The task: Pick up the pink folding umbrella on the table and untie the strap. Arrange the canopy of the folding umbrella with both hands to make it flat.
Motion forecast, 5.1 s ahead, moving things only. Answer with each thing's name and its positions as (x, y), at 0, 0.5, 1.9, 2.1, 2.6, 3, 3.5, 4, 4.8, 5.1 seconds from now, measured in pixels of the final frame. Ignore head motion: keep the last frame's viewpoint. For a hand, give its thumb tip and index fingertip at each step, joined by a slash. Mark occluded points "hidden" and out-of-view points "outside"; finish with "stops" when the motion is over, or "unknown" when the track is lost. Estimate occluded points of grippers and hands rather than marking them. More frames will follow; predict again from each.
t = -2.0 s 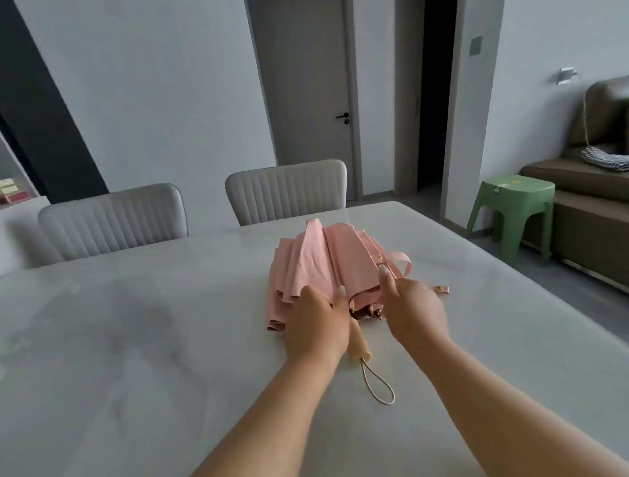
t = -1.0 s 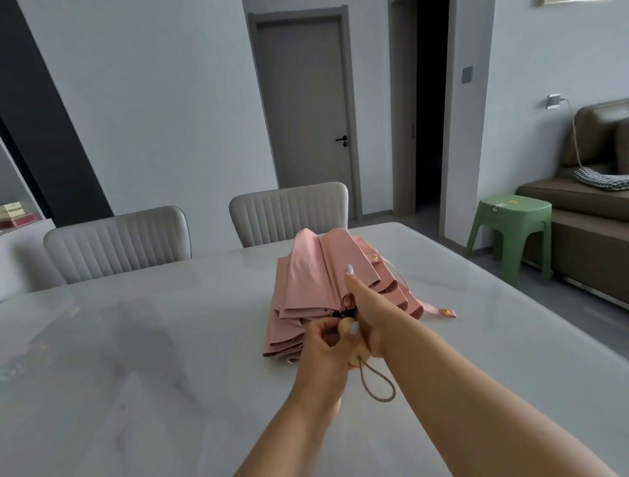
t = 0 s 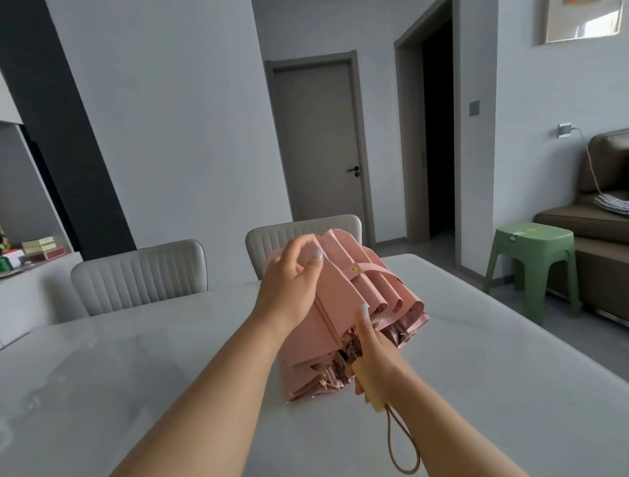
pink folding umbrella: (339, 310) (346, 310) (330, 306) (330, 306) (329, 310) (329, 312) (340, 319) (340, 327) stops
left hand: (318, 246)/(318, 234) (317, 254)/(322, 279) (305, 210)/(303, 224) (293, 193)/(289, 218) (296, 200)/(290, 221) (298, 209)/(290, 224) (381, 256)/(373, 270) (370, 258)/(359, 270) (309, 257)/(319, 265) (294, 294)/(282, 315)
right hand: (360, 304)/(345, 333) (365, 314)/(352, 341) (404, 299)/(351, 355) (376, 309)/(346, 355) (375, 314)/(342, 358) (375, 314)/(345, 363) (374, 315)/(345, 357) (372, 316)/(345, 343) (377, 316)/(351, 374) (372, 319)/(348, 371)

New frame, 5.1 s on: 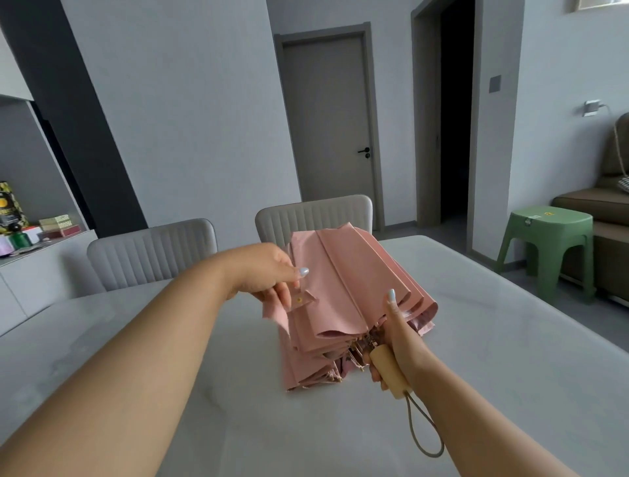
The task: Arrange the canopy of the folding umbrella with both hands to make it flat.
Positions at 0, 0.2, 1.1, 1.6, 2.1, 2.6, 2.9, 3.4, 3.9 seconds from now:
pink folding umbrella: (349, 300) (344, 298) (334, 278) (338, 270) (341, 279) (353, 283) (349, 285) (330, 293) (324, 296)
left hand: (307, 269)/(294, 289) (316, 257)/(290, 276) (323, 271)/(315, 280) (317, 269)/(309, 277) (321, 263)/(302, 281) (331, 205)/(324, 196) (328, 174)/(323, 208) (302, 189)/(298, 214) (304, 207)/(297, 222)
right hand: (385, 294)/(359, 345) (374, 299)/(358, 330) (354, 307)/(344, 339) (360, 280)/(333, 336) (361, 278)/(326, 341) (359, 305)/(356, 335) (358, 316)/(352, 337) (391, 292)/(330, 347) (401, 291)/(330, 353)

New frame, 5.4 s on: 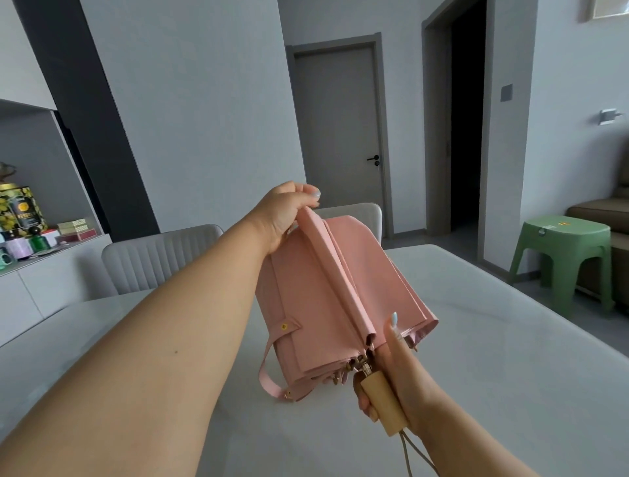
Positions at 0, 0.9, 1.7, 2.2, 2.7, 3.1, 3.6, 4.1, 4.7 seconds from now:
pink folding umbrella: (339, 300) (361, 304) (361, 298) (356, 292) (368, 294) (371, 292) (368, 296) (360, 295) (355, 299)
left hand: (315, 195)/(317, 197) (332, 232)/(330, 209) (340, 268)/(301, 258) (343, 272)/(293, 260) (351, 267)/(302, 263) (335, 204)/(308, 186) (355, 201)/(326, 215) (352, 201)/(348, 219) (336, 201)/(336, 208)
right hand: (383, 313)/(342, 360) (370, 323)/(358, 344) (356, 333)/(356, 357) (354, 330)/(363, 340) (366, 319)/(360, 354) (358, 326)/(362, 350) (351, 333)/(364, 335) (344, 342)/(361, 353) (343, 347)/(351, 343)

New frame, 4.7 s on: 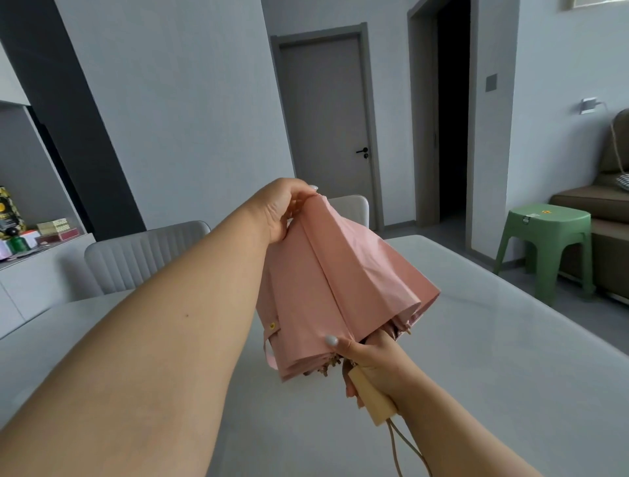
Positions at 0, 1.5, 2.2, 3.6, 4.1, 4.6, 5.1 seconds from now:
pink folding umbrella: (336, 290) (329, 296) (333, 293) (349, 284) (328, 282) (345, 273) (349, 275)
left hand: (316, 193)/(315, 200) (314, 191)/(307, 203) (298, 222)/(294, 217) (339, 252)/(286, 252) (317, 257)/(283, 263) (318, 231)/(254, 236) (327, 184)/(312, 199)
right hand: (323, 337)/(333, 334) (319, 344)/(331, 344) (347, 338)/(332, 348) (332, 330)/(345, 344) (331, 315)/(323, 335) (348, 303)/(344, 322) (343, 308)/(343, 320)

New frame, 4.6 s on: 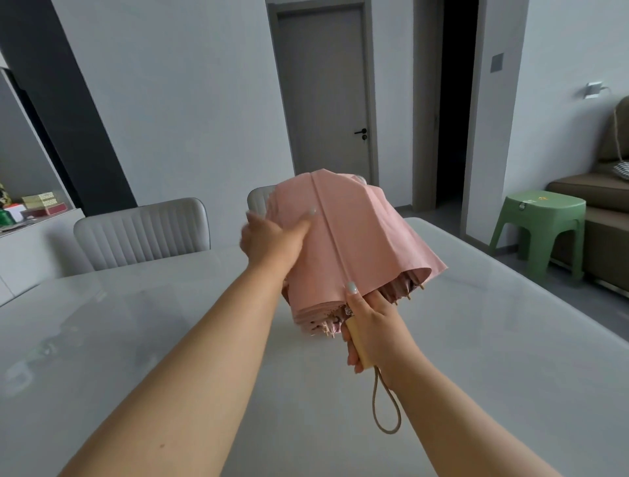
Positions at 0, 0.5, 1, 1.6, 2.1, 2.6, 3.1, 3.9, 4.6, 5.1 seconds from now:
pink folding umbrella: (344, 250) (348, 252) (337, 256) (332, 259) (329, 264) (322, 267) (325, 266) (327, 270) (337, 265) (334, 254)
left hand: (318, 206)/(250, 211) (327, 157)/(312, 174) (330, 163)/(319, 175) (315, 150)/(311, 166) (318, 161)/(304, 175) (318, 150)/(308, 171) (308, 171)/(302, 175) (272, 201)/(261, 200) (319, 229)/(288, 208) (321, 228)/(292, 223)
right hand: (347, 280)/(342, 299) (342, 285)/(341, 297) (334, 290)/(335, 311) (325, 295)/(328, 306) (326, 297)/(335, 324) (320, 302)/(330, 326) (322, 302)/(333, 327) (351, 278)/(329, 322) (336, 288)/(332, 310) (344, 285)/(330, 306)

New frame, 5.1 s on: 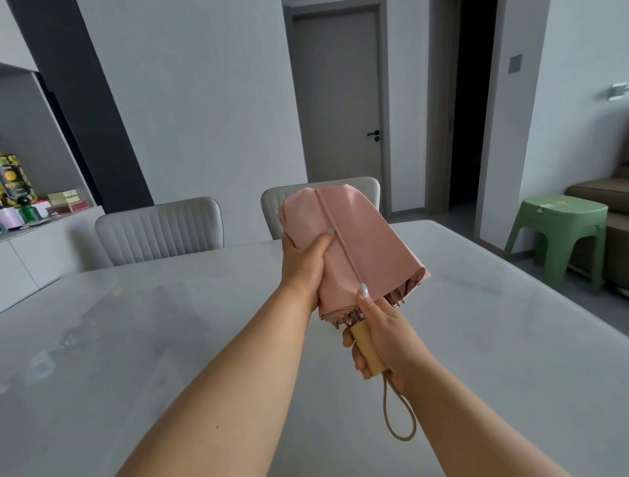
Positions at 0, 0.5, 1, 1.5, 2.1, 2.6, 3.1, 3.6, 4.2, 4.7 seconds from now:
pink folding umbrella: (349, 254) (354, 260) (360, 258) (358, 264) (349, 260) (342, 267) (338, 274) (336, 270) (338, 274) (348, 280)
left hand: (337, 228)/(307, 223) (343, 230)/(308, 221) (352, 222)/(314, 235) (347, 166)/(326, 186) (343, 150)/(343, 188) (340, 161)/(328, 181) (322, 179)/(311, 194) (342, 170)/(331, 198) (336, 174)/(328, 205) (324, 206)/(329, 211)
right hand: (358, 285)/(343, 305) (346, 297)/(341, 304) (344, 298)/(352, 322) (335, 309)/(351, 312) (337, 314)/(347, 328) (328, 317)/(339, 319) (328, 317)/(337, 318) (326, 320)/(336, 333) (326, 320)/(339, 336) (329, 322)/(346, 337)

